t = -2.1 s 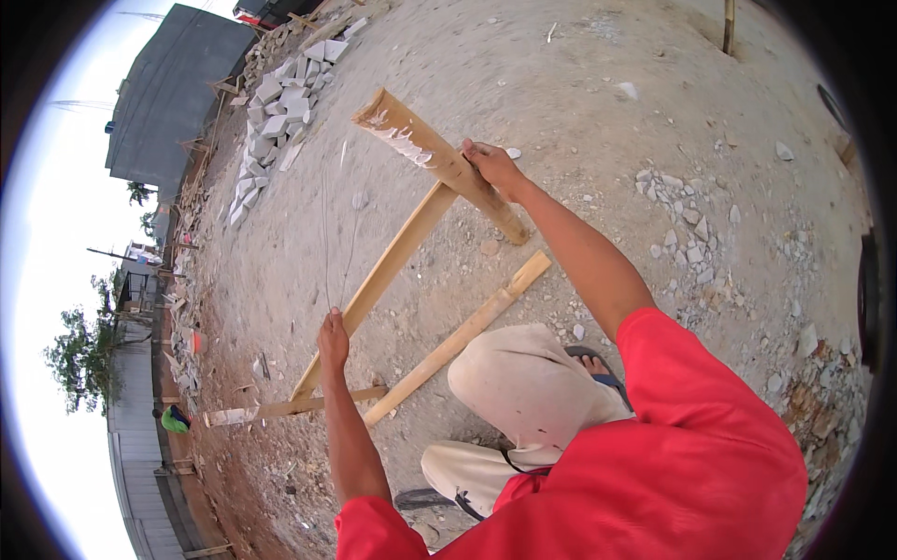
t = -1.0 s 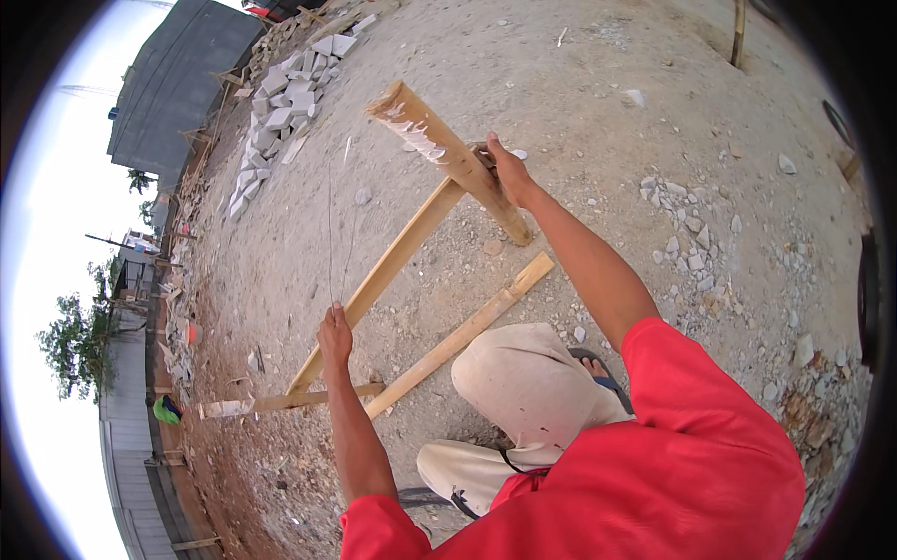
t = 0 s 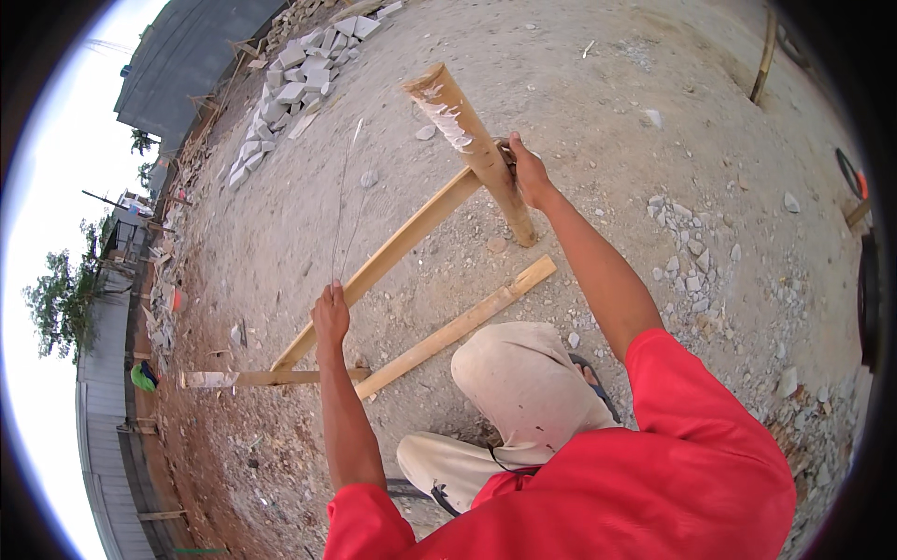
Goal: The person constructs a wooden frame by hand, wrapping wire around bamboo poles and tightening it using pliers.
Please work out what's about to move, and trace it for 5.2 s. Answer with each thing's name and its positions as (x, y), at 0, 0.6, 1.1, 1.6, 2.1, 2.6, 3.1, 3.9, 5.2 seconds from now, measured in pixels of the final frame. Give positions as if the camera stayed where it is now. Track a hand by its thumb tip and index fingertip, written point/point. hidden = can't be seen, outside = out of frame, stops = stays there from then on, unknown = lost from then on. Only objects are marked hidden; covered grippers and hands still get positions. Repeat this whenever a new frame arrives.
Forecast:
split bamboo slat: (377, 267) (379, 265) (377, 267) (374, 269) (365, 281) (367, 280) (368, 278) (360, 284) (379, 267)
piece of thin tie wire: (338, 249) (338, 249) (337, 250) (337, 253) (346, 260) (336, 256) (324, 260) (332, 275) (362, 308)
left hand: (336, 283)/(338, 290) (337, 281)/(338, 289) (335, 282)/(337, 291) (335, 283)/(338, 291) (344, 281)/(345, 289) (349, 279)/(348, 289) (355, 278)/(351, 281) (341, 276)/(352, 286) (338, 281)/(343, 292)
right hand: (512, 135)/(495, 146) (513, 135)/(495, 145) (512, 136)/(493, 146) (525, 145)/(516, 150) (362, 259)/(376, 241) (330, 248)/(337, 256) (333, 270)/(332, 262) (382, 306)/(389, 308) (378, 314)/(385, 325)

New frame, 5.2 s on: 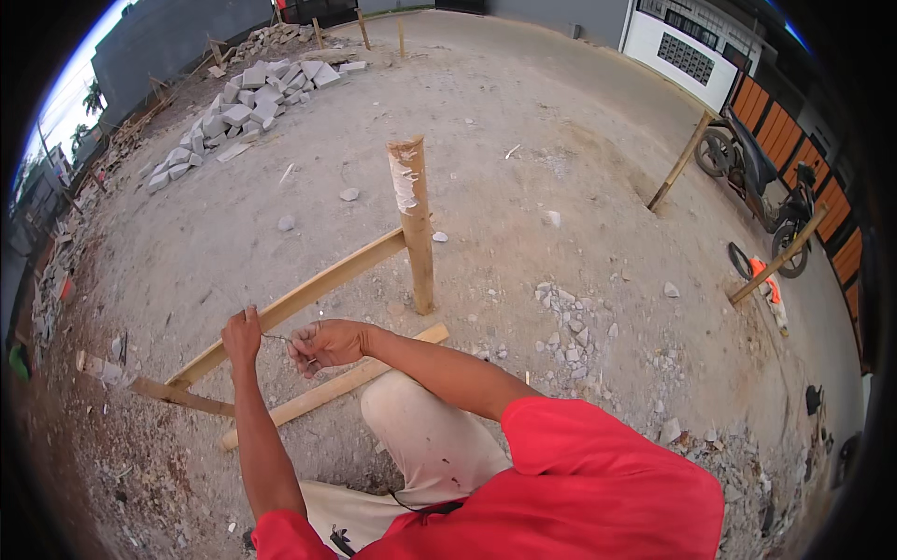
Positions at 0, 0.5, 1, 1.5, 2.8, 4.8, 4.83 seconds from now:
piece of thin tie wire: (273, 336) (269, 328) (291, 326) (315, 306) (280, 348) (396, 204) (400, 201)
left hand: (251, 305)/(251, 319) (246, 305)/(247, 316) (240, 298)/(244, 314) (238, 299)/(242, 314) (233, 303)/(238, 318) (289, 303)/(271, 310) (290, 303)/(271, 310)
right hand: (295, 341)/(299, 353) (320, 345)/(322, 354) (370, 341)/(362, 351) (400, 301)/(394, 315) (333, 372)/(327, 379) (443, 218)/(426, 219) (444, 218)/(426, 219)

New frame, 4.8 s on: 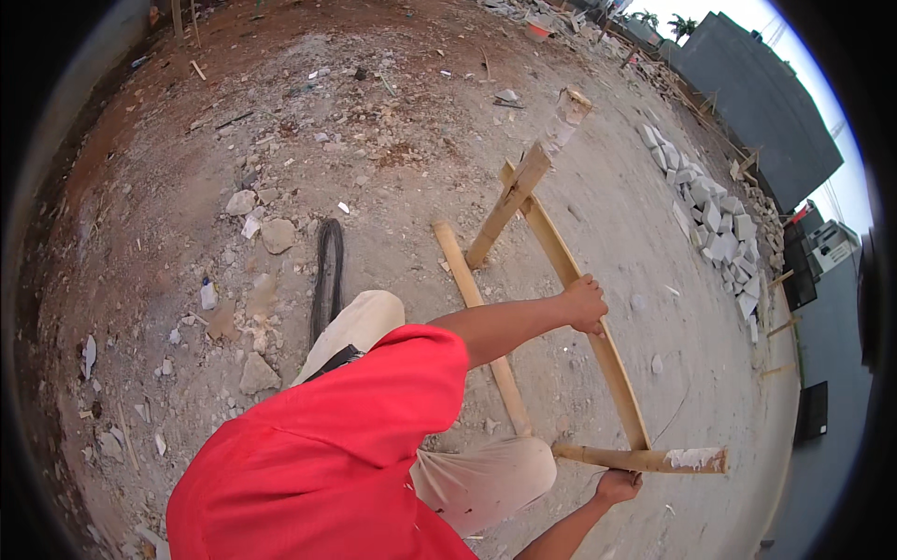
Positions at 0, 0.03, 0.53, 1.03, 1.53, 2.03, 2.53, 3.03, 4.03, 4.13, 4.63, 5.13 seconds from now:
split bamboo slat: (596, 333) (603, 339) (597, 336) (606, 351) (611, 354) (612, 353) (624, 386) (631, 428) (634, 438) stops
piece of thin tie wire: (662, 431) (663, 435) (664, 426) (673, 423) (683, 415) (674, 409) (680, 420) hidden hidden hidden hidden hidden
left hand: (604, 341)/(596, 317) (604, 341)/(596, 317) (598, 325)/(597, 312) (597, 328)/(595, 308) (601, 332)/(596, 306) (585, 324)/(591, 297) (596, 320)/(596, 299) (633, 415)/(613, 392) (636, 418)/(624, 384) stops
right hand: (642, 474)/(644, 458) (642, 475)/(643, 458) (643, 471)/(643, 455) (644, 472)/(643, 454) (657, 471)/(649, 448) (651, 467)/(651, 451) (654, 465)/(652, 452) (653, 475)/(651, 461) (648, 487)/(655, 470) stops

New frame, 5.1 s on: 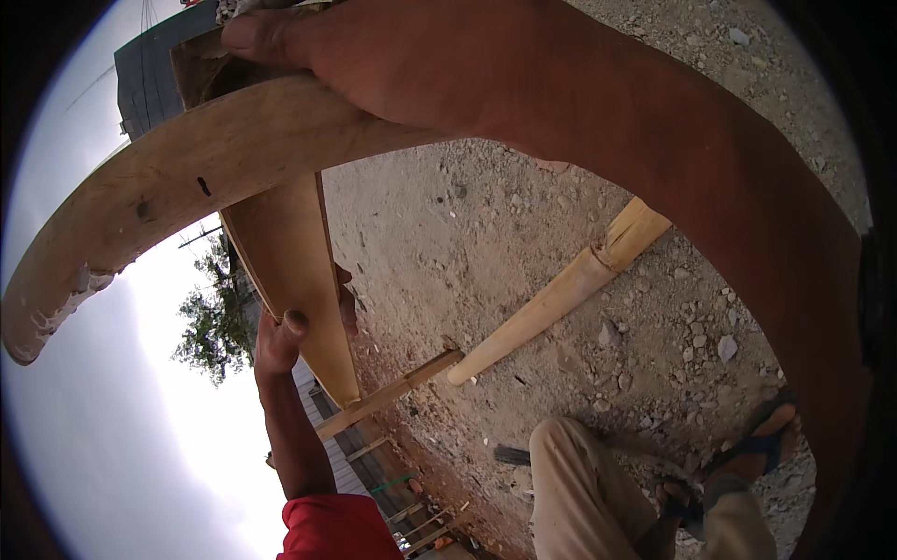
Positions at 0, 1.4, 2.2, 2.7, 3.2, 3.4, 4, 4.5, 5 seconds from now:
split bamboo slat: (301, 287) (307, 281) (305, 283) (284, 296) (317, 324) (325, 312) (335, 293) (322, 295) (323, 306)
piece of thin tie wire: hidden hidden hidden hidden (254, 168) (224, 147) (241, 157) (239, 151) (221, 162)
left hand: (291, 326)/(339, 275) (302, 330)/(338, 282) (300, 331)/(337, 283) (295, 330)/(341, 281) (315, 293)/(366, 259) (324, 272)/(378, 241) (297, 236)/(373, 216) (287, 269)/(352, 219) (276, 191)/(265, 117)
right hand: (281, 17)/(290, 25) (273, 17)/(258, 61) outside/(269, 53) (275, 51)/(352, 44) (291, 122)/(357, 21) (290, 100)/(344, 12) (298, 98)/(334, 28) (293, 95)/(337, 24) (301, 104)/(318, 39)

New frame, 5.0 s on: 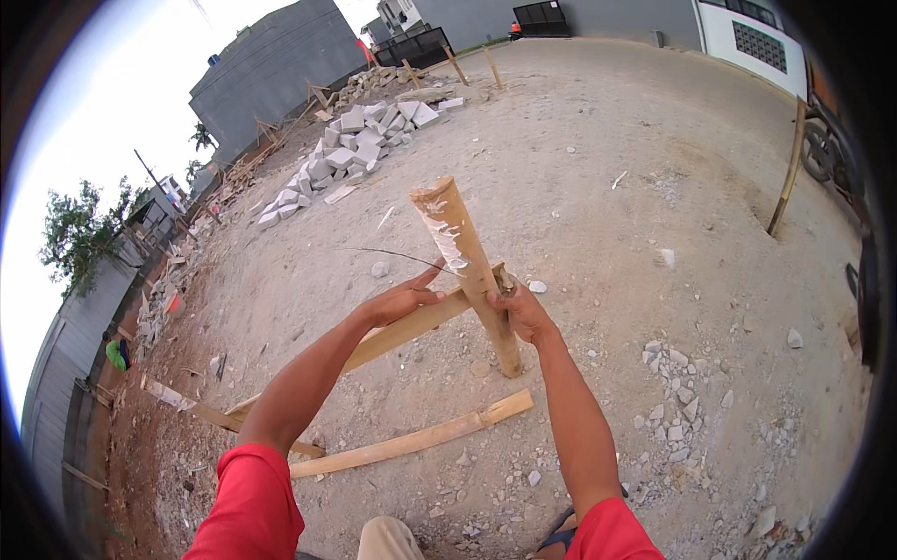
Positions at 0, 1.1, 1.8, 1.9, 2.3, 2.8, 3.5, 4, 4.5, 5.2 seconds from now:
piece of thin tie wire: (426, 262) (430, 277) (503, 295) (508, 301) (515, 318) (513, 322) (502, 293) (480, 331) (491, 320) (501, 319)
left hand: (443, 298)/(437, 265) (458, 310)/(450, 281) (461, 307)/(449, 278) (462, 306)/(449, 281) (466, 302)/(446, 278) (473, 305)/(453, 289) (476, 308)/(457, 297) (470, 310)/(444, 307) (473, 307)/(460, 290) (483, 303)/(476, 284)
right hand: (485, 296)/(484, 276) (491, 303)/(493, 282) (521, 309)/(514, 302) (526, 315)/(521, 308) (533, 332)/(531, 331) (516, 329)/(520, 332) (510, 295)/(511, 295) (447, 359)/(440, 352) (452, 260)/(462, 243) (446, 300)/(447, 287)

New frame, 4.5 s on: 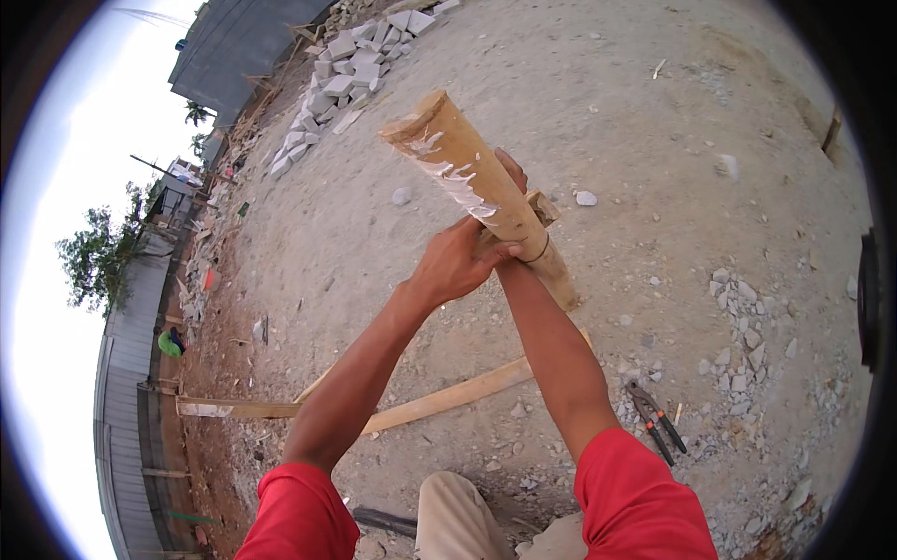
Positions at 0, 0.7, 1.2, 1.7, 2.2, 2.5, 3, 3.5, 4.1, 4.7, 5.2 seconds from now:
split bamboo slat: (399, 315) (423, 302) (415, 314) (409, 319) (411, 319) (414, 316) (401, 323) (391, 333) (390, 334) (398, 328) (401, 327)
left hand: (517, 250)/(497, 223) (528, 243)/(517, 214) (519, 246)/(508, 219) (518, 249)/(507, 221) (510, 249)/(499, 233) (514, 245)/(504, 225) (515, 244)/(494, 217) (515, 239)/(490, 230) (494, 250)/(494, 224) (478, 209)/(476, 209) (481, 224)/(480, 226)
right hand: (482, 181)/(490, 158) (483, 231)/(481, 212) (525, 259)/(549, 226) (518, 265)/(545, 236) (481, 139)/(501, 162) (479, 156)/(502, 166) (539, 205)/(540, 201) (545, 230)/(547, 225) (519, 258)/(536, 225) (552, 219)/(551, 208) (550, 230)/(551, 220)

